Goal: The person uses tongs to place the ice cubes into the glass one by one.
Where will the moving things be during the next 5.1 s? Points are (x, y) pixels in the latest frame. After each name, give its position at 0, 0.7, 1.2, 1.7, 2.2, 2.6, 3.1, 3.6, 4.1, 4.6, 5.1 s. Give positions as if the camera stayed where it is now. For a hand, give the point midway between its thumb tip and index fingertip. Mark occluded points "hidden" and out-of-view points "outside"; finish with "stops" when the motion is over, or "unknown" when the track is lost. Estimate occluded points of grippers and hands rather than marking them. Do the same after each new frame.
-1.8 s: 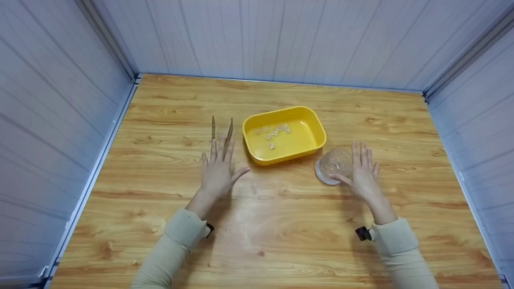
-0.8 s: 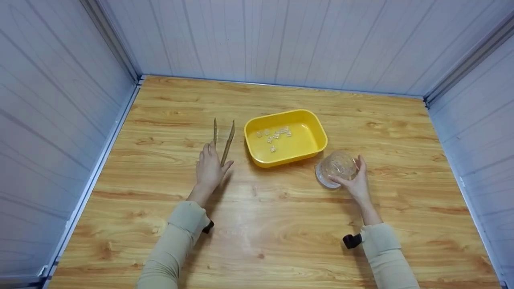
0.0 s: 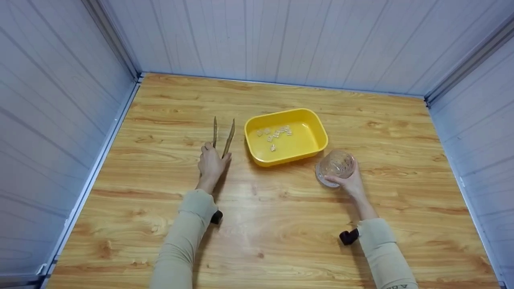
metal tongs: (222, 144) (221, 144) (219, 145) (215, 145) (218, 141) (224, 140) (236, 139) (248, 141) (253, 145) (257, 148) (258, 149)
clear drinking glass: (336, 167) (334, 169) (332, 170) (329, 174) (324, 176) (322, 177) (317, 178) (311, 179) (307, 178) stops
left hand: (218, 147) (217, 148) (214, 147) (210, 146) (213, 142) (220, 140) (232, 140) (242, 143) (248, 146) (252, 150) (254, 151)
right hand: (336, 164) (333, 167) (331, 169) (328, 173) (324, 174) (320, 175) (316, 177) (309, 178) stops

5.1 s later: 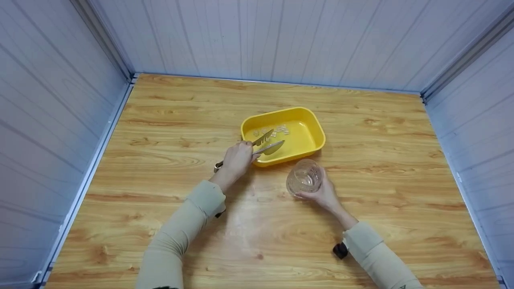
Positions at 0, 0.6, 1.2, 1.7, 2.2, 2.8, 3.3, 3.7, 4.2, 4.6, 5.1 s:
metal tongs: (255, 149) (258, 149) (259, 150) (259, 150) (259, 150) (258, 149) (259, 149) (265, 149) (276, 157) (283, 167) (288, 171)
left hand: (251, 152) (254, 151) (253, 152) (254, 152) (253, 152) (251, 152) (255, 151) (261, 151) (272, 158) (277, 169) (281, 173)

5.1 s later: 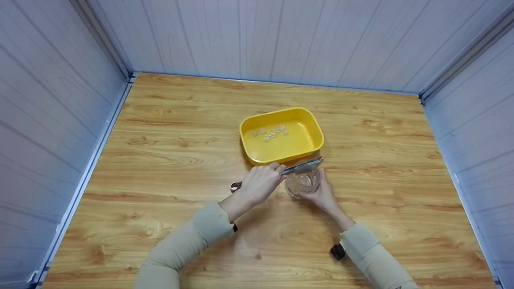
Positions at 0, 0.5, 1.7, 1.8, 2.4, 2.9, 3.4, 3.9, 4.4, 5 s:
metal tongs: (286, 171) (286, 172) (273, 158) (267, 156) (257, 150) (253, 147) (253, 145) (255, 143) stops
left hand: (280, 173) (281, 174) (269, 158) (266, 156) (254, 151) (250, 149) (249, 148) stops

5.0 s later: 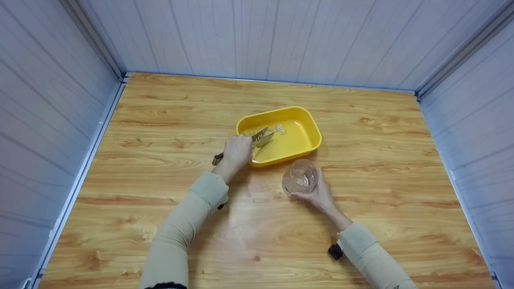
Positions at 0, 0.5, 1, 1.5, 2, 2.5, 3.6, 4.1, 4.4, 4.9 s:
metal tongs: (251, 140) (251, 141) (251, 141) (248, 143) (252, 145) (260, 152) (277, 167) (281, 169) (280, 168) (272, 161)
left hand: (247, 145) (246, 145) (248, 145) (245, 147) (248, 148) (257, 153) (273, 169) (276, 172) (276, 171) (270, 161)

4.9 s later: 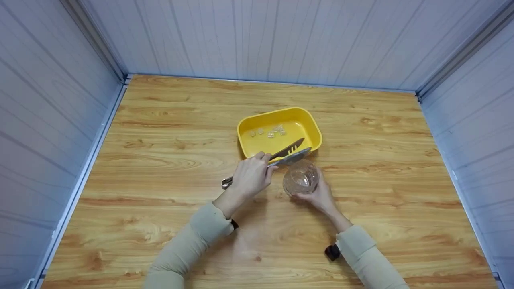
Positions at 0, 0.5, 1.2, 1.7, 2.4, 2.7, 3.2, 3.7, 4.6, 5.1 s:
metal tongs: (272, 161) (261, 150) (256, 143) (257, 140) stops
left hand: (270, 161) (260, 151) (252, 146) (252, 143) (254, 140) (255, 140) (256, 141) (255, 141) stops

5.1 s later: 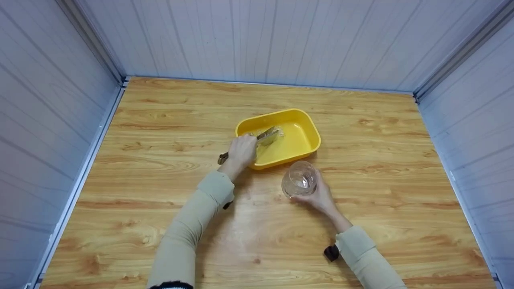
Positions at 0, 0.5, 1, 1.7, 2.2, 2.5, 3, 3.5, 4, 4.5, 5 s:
metal tongs: (256, 140) (258, 141) (264, 146) (271, 156) (274, 164) (274, 169) (276, 171) (275, 172) (270, 165) (265, 157) (261, 150)
small clear ice cube: hidden hidden hidden (294, 145) (298, 155) (298, 160) (300, 163) hidden hidden hidden hidden
left hand: (251, 144) (254, 144) (260, 148) (269, 156) (271, 166) (271, 171) (272, 173) (271, 172) (269, 164) (263, 156) (258, 151)

